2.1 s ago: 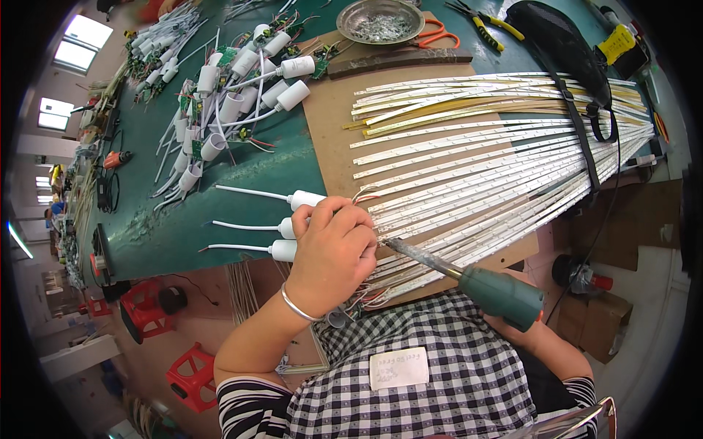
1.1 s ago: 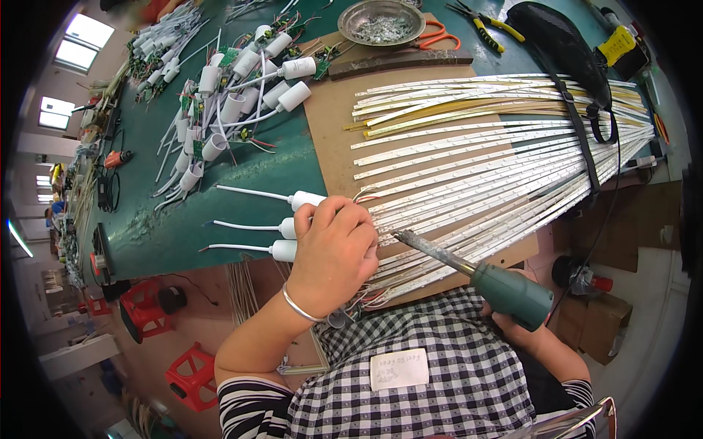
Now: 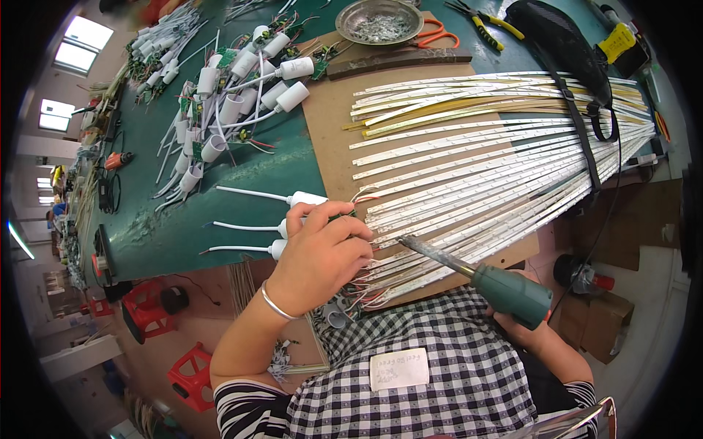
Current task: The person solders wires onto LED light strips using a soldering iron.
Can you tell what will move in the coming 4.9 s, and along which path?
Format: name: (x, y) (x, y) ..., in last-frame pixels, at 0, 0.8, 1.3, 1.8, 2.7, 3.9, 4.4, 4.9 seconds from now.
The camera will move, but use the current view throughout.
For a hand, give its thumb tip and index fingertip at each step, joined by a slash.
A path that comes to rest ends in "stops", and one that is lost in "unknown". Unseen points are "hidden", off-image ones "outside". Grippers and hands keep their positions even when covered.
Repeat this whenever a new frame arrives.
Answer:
green soldering gun: (510, 293) (501, 296) (499, 293) (510, 295) (507, 298) (505, 298) (530, 279) (533, 271)
white socket with cable and circuit board: (285, 228) (284, 230) (285, 231) (286, 229) (285, 230) (287, 231) (290, 229) (301, 225)
left hand: (359, 261)/(363, 258) (365, 251)/(365, 249) (364, 251)/(367, 249) (364, 250)/(367, 247) (364, 257)/(372, 254) (364, 258)/(374, 255) (362, 254)/(373, 253) (259, 158)/(269, 145)
right hand: (486, 318)/(486, 286) (478, 320)/(483, 282) (477, 316)/(481, 283) (485, 318)/(485, 285) (482, 320)/(485, 286) (480, 319)/(482, 287) (512, 295)/(501, 269) (519, 292)/(504, 262)

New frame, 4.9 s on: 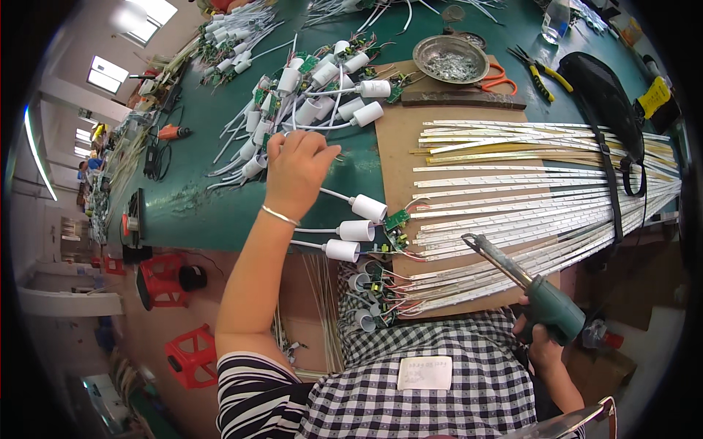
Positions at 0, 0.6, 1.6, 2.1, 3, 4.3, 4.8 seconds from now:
green soldering gun: (551, 307) (546, 312) (498, 255) (495, 263) (492, 262) (524, 336) (520, 333)
left hand: (328, 163)/(340, 153) (331, 157)/(341, 152) (414, 273)/(421, 270) stops
right hand: (537, 324)/(527, 297) (532, 327)/(522, 300) (483, 294)/(470, 236) (471, 301)/(477, 230) (471, 299)/(475, 231) (501, 351)/(511, 318) (497, 349)/(507, 320)

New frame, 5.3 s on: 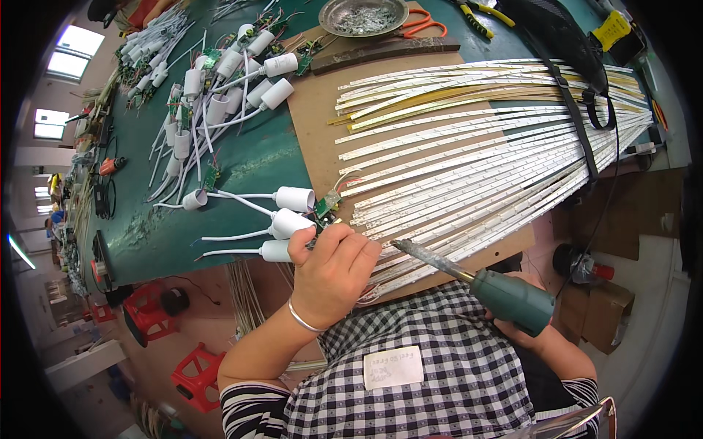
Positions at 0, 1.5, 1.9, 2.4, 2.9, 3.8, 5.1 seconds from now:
green soldering gun: (511, 299) (508, 299) (511, 297) (508, 297) (509, 295) (502, 300) (525, 285)
right hand: (488, 318)/(489, 285) (490, 314)/(492, 280) (486, 323)/(493, 283) (488, 316)/(494, 279) (484, 321)/(492, 280) (477, 320)/(485, 281) (506, 301)/(496, 279)

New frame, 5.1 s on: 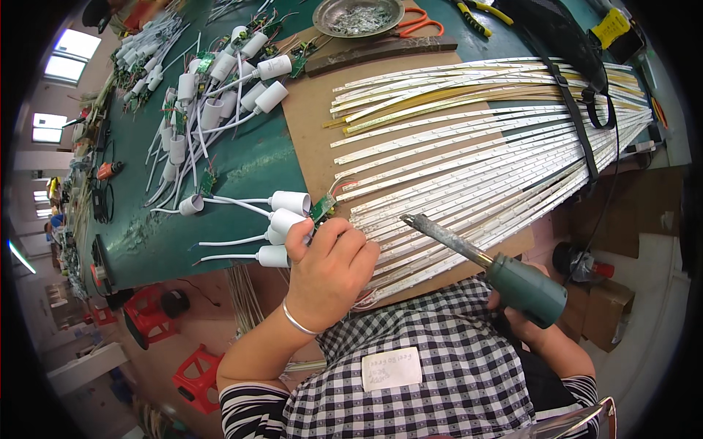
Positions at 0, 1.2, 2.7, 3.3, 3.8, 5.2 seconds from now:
green soldering gun: (524, 288) (529, 272) (533, 252) (529, 252) (529, 255) (496, 213)
left hand: (364, 257)/(371, 252) (307, 305)/(311, 273) (337, 227)/(344, 217) (340, 249)/(346, 244) (350, 239)/(354, 232) (354, 245)/(350, 240)
right hand: (505, 304)/(495, 281) (500, 296)/(509, 258) (521, 274)/(498, 247) (515, 276)/(492, 249) (511, 275)/(491, 254) (463, 260)/(443, 229)

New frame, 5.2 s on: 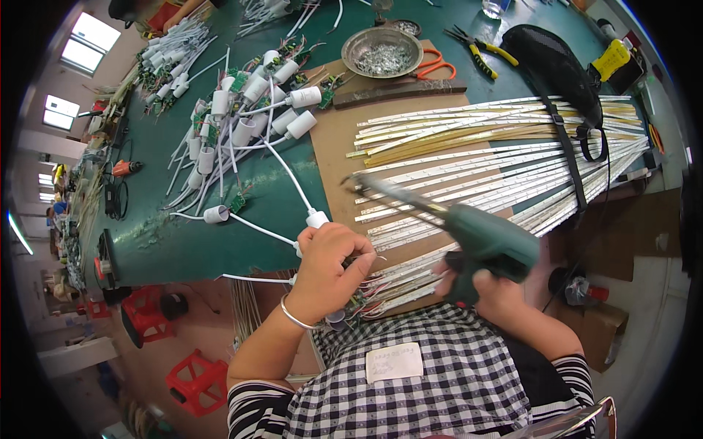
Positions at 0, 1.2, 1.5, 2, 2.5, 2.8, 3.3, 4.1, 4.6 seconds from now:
green soldering gun: (489, 238) (405, 221) (397, 218) (396, 226) (412, 215) (419, 219) (422, 217) (468, 220) (511, 268)
white socket with cable and circuit board: (317, 221) (328, 227) (330, 227) (329, 229) (327, 227) (328, 227) (326, 227) (286, 217) (305, 227)
left hand: (367, 260)/(364, 256) (369, 273)/(372, 264) (366, 275)/(372, 264) (371, 271)/(373, 266) (369, 272)/(367, 265) (368, 269)/(366, 262) (367, 263)/(363, 259) (346, 248)/(344, 251) (370, 251)/(369, 251)
right hand: (459, 276)/(444, 250) (388, 268)/(388, 255) (383, 265)/(381, 248) (383, 271)/(386, 240) (393, 262)/(393, 245) (397, 265)/(393, 250) (399, 266)/(391, 250) (434, 268)/(429, 249) (473, 304)/(471, 277)

